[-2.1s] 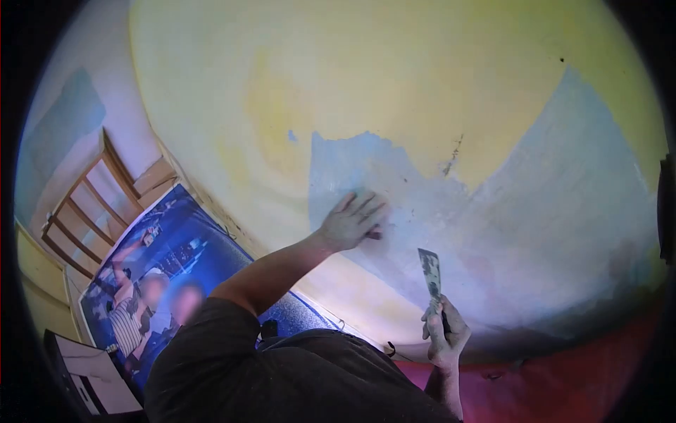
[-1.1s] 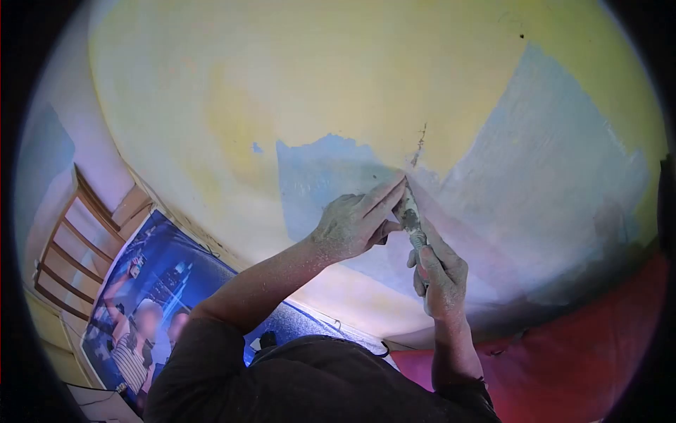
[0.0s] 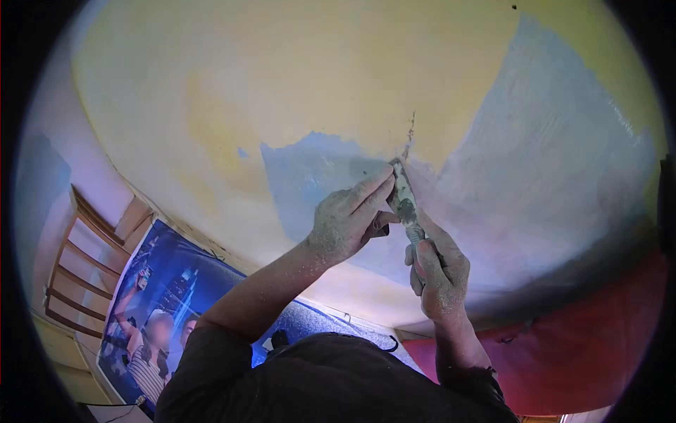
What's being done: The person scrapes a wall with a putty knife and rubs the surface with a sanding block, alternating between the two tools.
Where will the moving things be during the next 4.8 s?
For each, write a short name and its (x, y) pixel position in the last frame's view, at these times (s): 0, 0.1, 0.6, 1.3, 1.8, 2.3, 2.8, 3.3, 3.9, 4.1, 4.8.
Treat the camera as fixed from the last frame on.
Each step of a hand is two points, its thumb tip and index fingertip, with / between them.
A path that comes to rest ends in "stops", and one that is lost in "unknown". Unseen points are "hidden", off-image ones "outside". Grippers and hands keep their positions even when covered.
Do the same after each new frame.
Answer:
metal putty knife: (408, 209) (401, 200) (399, 200) (383, 183) (386, 192) (369, 184) (362, 171) (378, 186) (372, 184) (372, 180) (361, 204)
dark sanding block: (381, 228) (377, 220) (373, 220) (362, 208) (364, 214) (353, 206) (346, 195) (360, 210) (355, 209) (360, 204) (347, 228)
left hand: (387, 224)/(388, 179) (380, 218)/(380, 173) (383, 217)/(382, 172) (362, 199)/(363, 150) (367, 197)/(366, 157) (356, 195)/(351, 154) (349, 189)/(346, 144) (364, 195)/(362, 153) (361, 193)/(354, 151) (360, 189)/(355, 150) (351, 213)/(346, 178)
right hand: (420, 241)/(416, 209) (415, 235)/(411, 204) (415, 234)/(410, 202) (402, 220)/(396, 189) (399, 228)/(395, 196) (384, 221)/(379, 189) (383, 209)/(377, 177) (391, 220)/(387, 190) (388, 216)/(383, 182) (389, 211)/(384, 179) (371, 233)/(368, 203)

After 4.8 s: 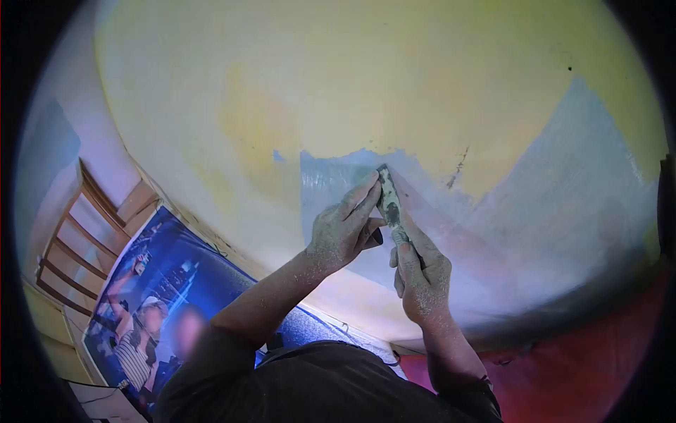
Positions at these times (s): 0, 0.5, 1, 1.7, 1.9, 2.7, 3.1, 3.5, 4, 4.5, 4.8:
metal putty knife: (393, 214) (360, 182) (356, 181) (326, 164) (337, 181) (434, 266) (469, 243) stops
dark sanding block: (374, 238) (348, 211) (345, 213) (317, 195) (321, 212) (377, 285) (432, 267) (439, 252) stops
left hand: (378, 222)/(380, 185) (353, 195)/(344, 152) (347, 199)/(342, 157) (319, 184)/(308, 139) (325, 195)/(317, 155) (389, 277)/(397, 243) (442, 265)/(471, 227) (446, 250)/(468, 219) (441, 238)/(466, 219) (441, 245)/(462, 220) (445, 247)/(461, 220)
right hand: (402, 246)/(400, 214) (374, 215)/(369, 180) (368, 219)/(369, 181) (337, 194)/(337, 158) (345, 213)/(343, 180) (435, 305)/(444, 273) (457, 283)/(482, 248) (452, 279)/(475, 252) (450, 275)/(456, 263) (449, 278)/(470, 254) (449, 284)/(473, 252)

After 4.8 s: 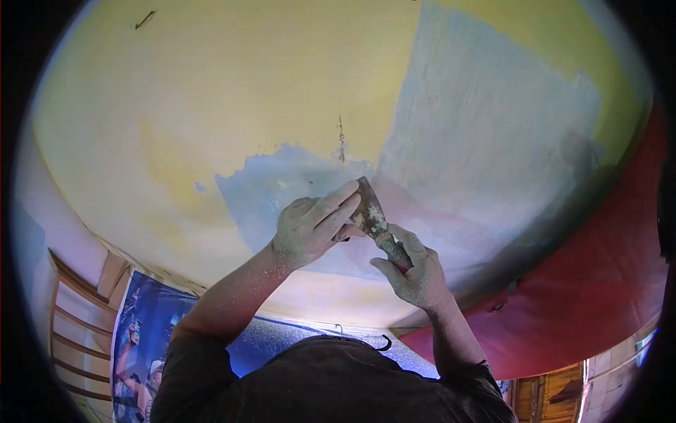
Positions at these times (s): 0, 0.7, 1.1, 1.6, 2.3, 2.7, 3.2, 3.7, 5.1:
metal putty knife: (376, 221) (372, 221) (369, 219) (370, 213) (373, 204) (371, 200) (370, 212) (373, 201) (377, 203)
dark sanding block: (343, 236) (335, 237) (340, 229) (342, 232) (341, 225) (336, 222) (341, 231) (345, 221) (344, 226)
left hand: (356, 230)/(356, 200) (347, 230)/(350, 196) (347, 217)/(363, 191) (346, 224)/(365, 187) (345, 220)/(368, 175) (345, 216)/(362, 173) (349, 223)/(366, 184) (347, 214)/(367, 176) (351, 213)/(372, 168)
right hand: (374, 263)/(388, 225) (383, 261)/(391, 218) (374, 256)/(384, 220) (372, 256)/(384, 218) (378, 251)/(391, 210) (376, 245)/(386, 206) (375, 250)/(387, 212) (378, 241)/(388, 205) (384, 238)/(390, 207)

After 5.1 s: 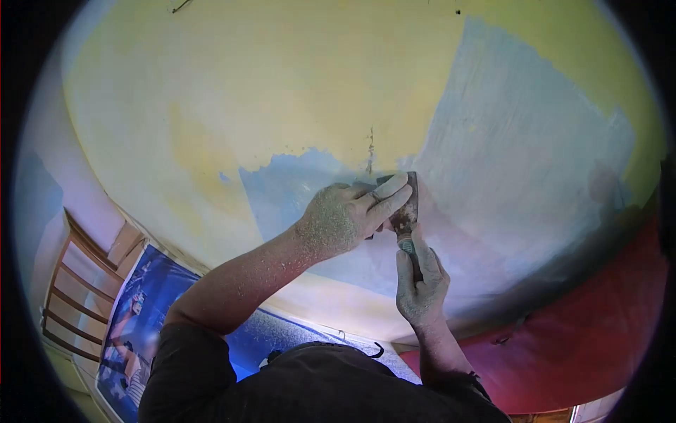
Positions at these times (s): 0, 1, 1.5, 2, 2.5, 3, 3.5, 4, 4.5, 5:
metal putty knife: (405, 217) (416, 185) (408, 206) (406, 212) (412, 198) (411, 184) (403, 212) (399, 213) (394, 221) (391, 203)
dark sanding block: (371, 234) (377, 210) (371, 228) (371, 232) (374, 222) (373, 211) (369, 233) (365, 233) (362, 247) (365, 234)
left hand: (379, 223)/(405, 184) (387, 194)/(411, 151) (385, 218)/(404, 176) (383, 219)/(403, 182) (386, 203)/(407, 163) (384, 195)/(404, 152) (380, 220)/(399, 180) (372, 222)/(392, 181) (376, 231)/(393, 189) (373, 218)/(385, 169)
right hand: (406, 251)/(416, 222) (417, 228)/(429, 195) (412, 245)/(423, 212) (408, 250)/(418, 218) (417, 238)/(425, 201) (418, 226)/(425, 188) (407, 250)/(416, 217) (401, 252)/(412, 217) (396, 258)/(408, 224) (394, 245)/(405, 207)

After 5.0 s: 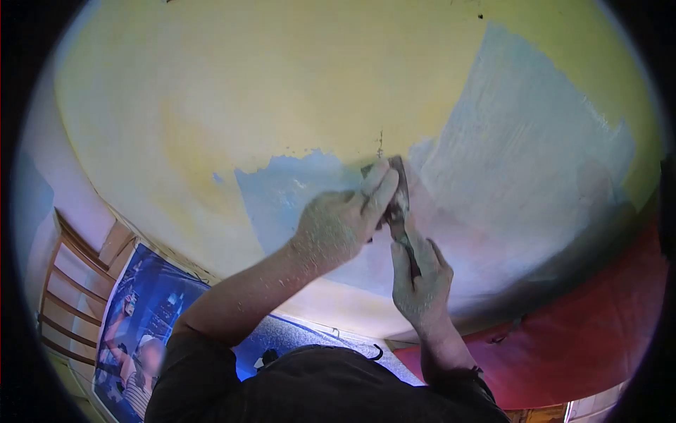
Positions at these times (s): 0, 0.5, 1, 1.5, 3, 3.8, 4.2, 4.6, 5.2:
metal putty knife: (396, 206) (392, 192) (392, 196) (391, 206) (400, 203) (407, 199) (415, 205) (414, 207) (402, 190)
left hand: (376, 221)/(390, 171) (374, 210)/(386, 159) (368, 212)/(384, 157) (373, 217)/(380, 167) (377, 217)/(392, 163) (382, 213)/(401, 159) (387, 218)/(405, 166) (385, 219)/(406, 169) (376, 206)/(392, 149)
right hand: (398, 249)/(411, 211) (397, 241)/(407, 205) (397, 241)/(406, 205) (395, 247)/(405, 209) (401, 249)/(416, 211) (407, 244)/(423, 206) (412, 249)/(426, 213) (410, 254)/(426, 218) (404, 241)/(416, 198)

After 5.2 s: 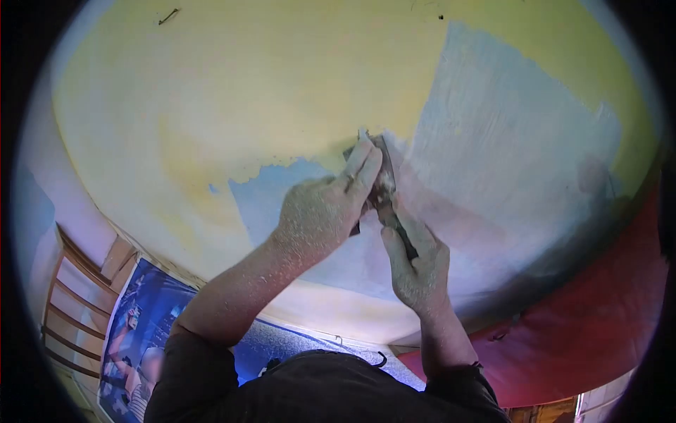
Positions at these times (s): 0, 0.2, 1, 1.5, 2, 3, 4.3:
metal putty knife: (383, 189) (385, 198) (379, 184) (381, 195) (382, 203) (358, 223) (345, 217)
dark sanding block: (355, 227) (356, 237) (351, 225) (351, 232) (355, 241) (337, 250) (325, 250)
left hand: (363, 206)/(372, 153) (363, 210)/(373, 159) (356, 199)/(364, 145) (356, 208)/(368, 154) (361, 212)/(365, 162) (346, 232)/(347, 189) (331, 229)/(328, 183)
right hand: (388, 235)/(397, 195) (389, 238)/(398, 201) (386, 226)/(392, 187) (387, 238)/(393, 201) (387, 244)/(393, 209) (367, 259)/(374, 226) (352, 252)/(354, 219)

